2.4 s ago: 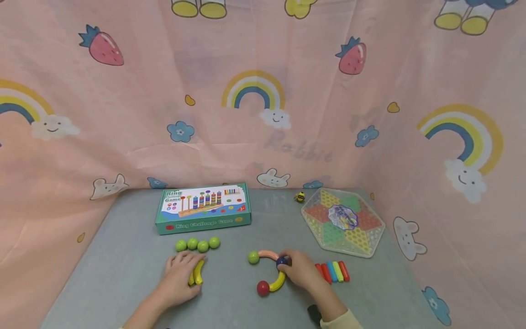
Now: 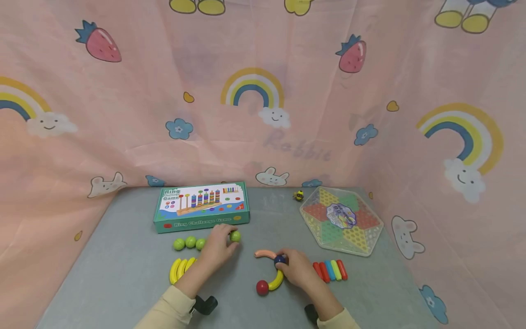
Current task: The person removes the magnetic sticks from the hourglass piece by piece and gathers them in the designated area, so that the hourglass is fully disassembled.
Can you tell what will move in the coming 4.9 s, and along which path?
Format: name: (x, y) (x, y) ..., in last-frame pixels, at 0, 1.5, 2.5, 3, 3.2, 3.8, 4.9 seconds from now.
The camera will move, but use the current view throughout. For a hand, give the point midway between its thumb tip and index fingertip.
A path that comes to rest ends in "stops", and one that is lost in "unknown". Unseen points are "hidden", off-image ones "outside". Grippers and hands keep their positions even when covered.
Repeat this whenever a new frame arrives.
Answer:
green magnetic ball: (236, 237) (223, 238) stops
pink curved magnetic stick: (265, 253) (263, 258) (257, 256) (252, 258) (250, 258) (244, 261) (204, 270)
red magnetic ball: (262, 287) (270, 294) (273, 298) stops
left hand: (246, 235) (265, 251) (262, 262) (265, 266) (262, 268) (257, 259) (219, 270)
right hand: (283, 260) (282, 262) (281, 264) (287, 263) (290, 271) stops

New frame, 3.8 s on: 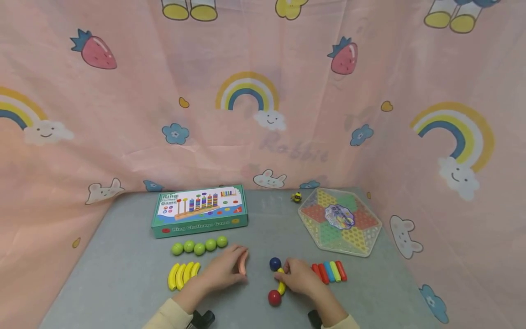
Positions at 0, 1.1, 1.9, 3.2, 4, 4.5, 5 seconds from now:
pink curved magnetic stick: (242, 263) (202, 274) stops
dark blue magnetic ball: (275, 264) (274, 263) (265, 264) (237, 238) (233, 240) stops
yellow curved magnetic stick: (282, 284) (281, 283) (277, 269) (278, 271) (275, 269) (269, 273) (262, 274)
red magnetic ball: (275, 298) (274, 297) (284, 290) (288, 289) (285, 289) (283, 275) (277, 270)
left hand: (256, 261) (218, 273) (255, 265) (247, 236) (243, 237) (266, 263) (271, 276)

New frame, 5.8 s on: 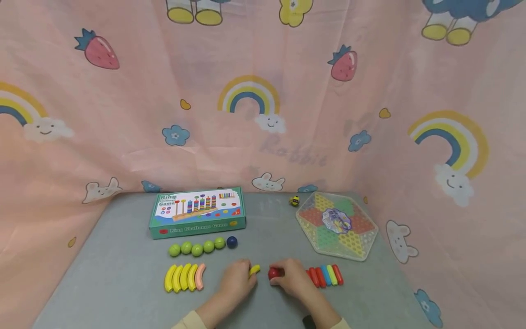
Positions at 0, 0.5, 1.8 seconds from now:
yellow curved magnetic stick: (253, 271) (249, 278) (206, 272)
left hand: (262, 274) (266, 280) (222, 272)

